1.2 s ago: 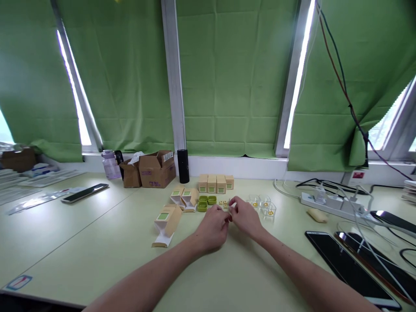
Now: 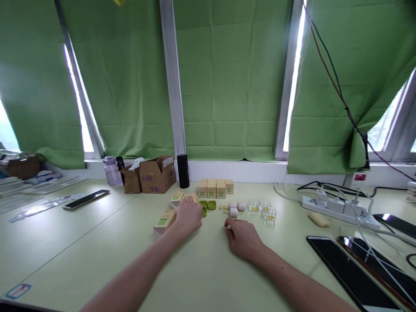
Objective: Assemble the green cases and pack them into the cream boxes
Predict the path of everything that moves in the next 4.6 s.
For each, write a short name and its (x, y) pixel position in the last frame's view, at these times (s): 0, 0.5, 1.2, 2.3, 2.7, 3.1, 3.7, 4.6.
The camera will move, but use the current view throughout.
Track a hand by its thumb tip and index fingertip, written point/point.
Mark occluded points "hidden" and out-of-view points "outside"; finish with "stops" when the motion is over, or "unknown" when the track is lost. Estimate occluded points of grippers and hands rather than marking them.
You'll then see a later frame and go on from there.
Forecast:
green square case cap: (204, 211) (204, 214) (221, 216) (226, 214) (226, 212) (224, 212) (223, 215) (227, 215)
left hand: (200, 216)/(198, 217) (196, 220)/(199, 222) (212, 231)/(217, 233) (217, 221)/(223, 212) (217, 219)/(222, 209) (217, 215)/(219, 210) (213, 210)/(215, 219) (219, 219)/(220, 214)
right hand: (230, 231)/(227, 229) (229, 230)/(225, 228) (228, 225)/(223, 212) (230, 222)/(228, 208) (229, 223)/(229, 205) (228, 223)/(229, 204) (228, 223)/(224, 208) (231, 220)/(227, 211)

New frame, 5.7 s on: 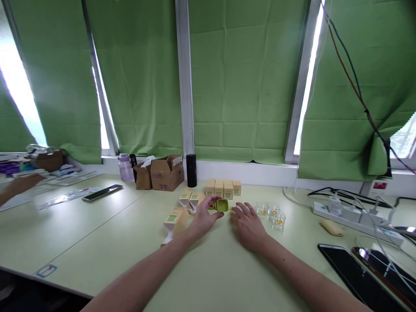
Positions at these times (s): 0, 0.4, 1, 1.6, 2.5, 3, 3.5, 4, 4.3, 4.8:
green square case cap: (222, 205) (222, 205) (226, 207) (230, 213) (232, 217) (234, 219) (234, 220) stops
left hand: (223, 213)/(222, 200) (223, 213)/(221, 199) (226, 216)/(225, 201) (230, 222)/(230, 206) (234, 227)/(234, 211) (235, 229)/(236, 213) (235, 231)/(237, 213) (236, 233)/(238, 214) stops
right hand: (239, 224)/(232, 219) (239, 224)/(232, 221) (237, 217)/(233, 214) (244, 206)/(245, 217) (241, 218)/(238, 217) (243, 219)/(236, 218) (242, 219)/(237, 222) (242, 220)/(238, 225) stops

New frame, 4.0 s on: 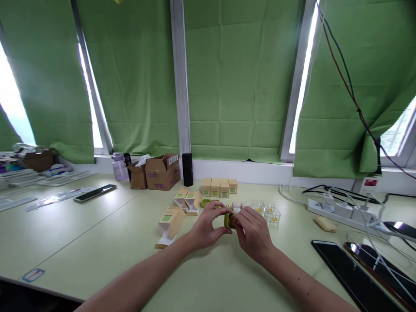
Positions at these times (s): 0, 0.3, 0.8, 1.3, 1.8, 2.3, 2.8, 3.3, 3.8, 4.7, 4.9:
left hand: (230, 232)/(232, 213) (231, 233)/(232, 214) (230, 234)/(233, 215) (228, 227)/(230, 209) (230, 225)/(229, 206) (226, 215)/(226, 219) (226, 214)/(225, 219) stops
right hand: (237, 219)/(233, 224) (236, 220)/(233, 226) (235, 221)/(232, 227) (238, 225)/(229, 213) (237, 222)/(230, 207) stops

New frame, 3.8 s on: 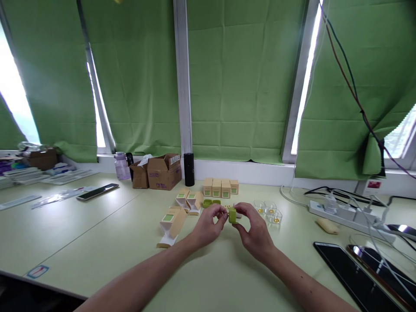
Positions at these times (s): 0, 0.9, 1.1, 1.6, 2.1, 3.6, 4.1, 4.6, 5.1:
left hand: (227, 215)/(226, 220) (227, 214)/(224, 219) (226, 214)/(224, 219) (225, 213)/(223, 218) (218, 208)/(220, 206) (228, 220)/(232, 206) (228, 220)/(232, 206) (229, 220)/(232, 204) (224, 218)/(230, 202)
right hand: (237, 221)/(234, 208) (237, 221)/(234, 208) (237, 221)/(235, 208) (237, 220)/(235, 208) (240, 219)/(236, 205) (238, 220)/(228, 213) (238, 220)/(227, 216) (238, 220)/(227, 213) (240, 208)/(236, 213)

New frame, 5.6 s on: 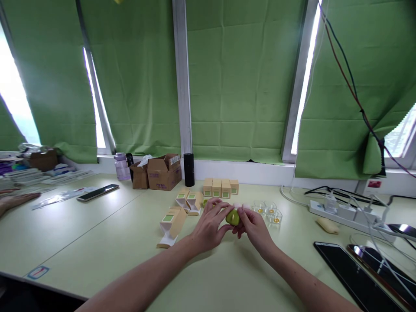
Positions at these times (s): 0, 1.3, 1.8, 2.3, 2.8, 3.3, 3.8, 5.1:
green square case cap: (233, 218) (226, 208) (225, 207) (222, 204) (223, 206) (224, 208) (224, 209) (230, 214)
left hand: (230, 225)/(236, 209) (230, 217)/(226, 203) (229, 215)/(224, 201) (227, 214)/(221, 198) (227, 216)/(223, 199) (227, 220)/(225, 203) (227, 219)/(226, 203) (230, 223)/(231, 208)
right hand: (238, 207)/(234, 220) (246, 217)/(240, 210) (242, 210)/(240, 203) (245, 204)/(241, 205) (242, 211)/(240, 203) (238, 208)/(239, 208) (238, 211)/(237, 206) (234, 213)/(231, 207)

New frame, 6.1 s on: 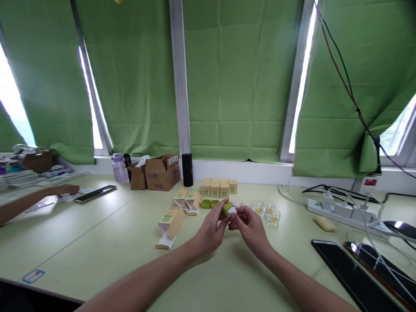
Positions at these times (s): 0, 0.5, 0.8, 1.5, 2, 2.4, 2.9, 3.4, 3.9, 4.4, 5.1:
gold pin with loop: hidden hidden hidden hidden hidden hidden hidden (230, 217) (226, 211) (223, 206) hidden
left hand: (229, 217)/(229, 200) (231, 215)/(234, 201) (231, 217)/(236, 205) (229, 215)/(232, 204) (234, 219)/(235, 206) (233, 217)/(236, 206) (222, 206)/(227, 200) (223, 218)/(231, 203) (225, 219)/(229, 203) (231, 218)/(231, 209) (226, 207)/(227, 209)
right hand: (230, 213)/(231, 214) (232, 220)/(227, 209) (234, 220)/(226, 209) (233, 221)/(226, 208) (232, 222)/(225, 210) (232, 222)/(227, 206) (233, 216)/(234, 206) (238, 206)/(234, 210) (240, 206)/(232, 215) (236, 212)/(232, 214) (237, 212)/(236, 210)

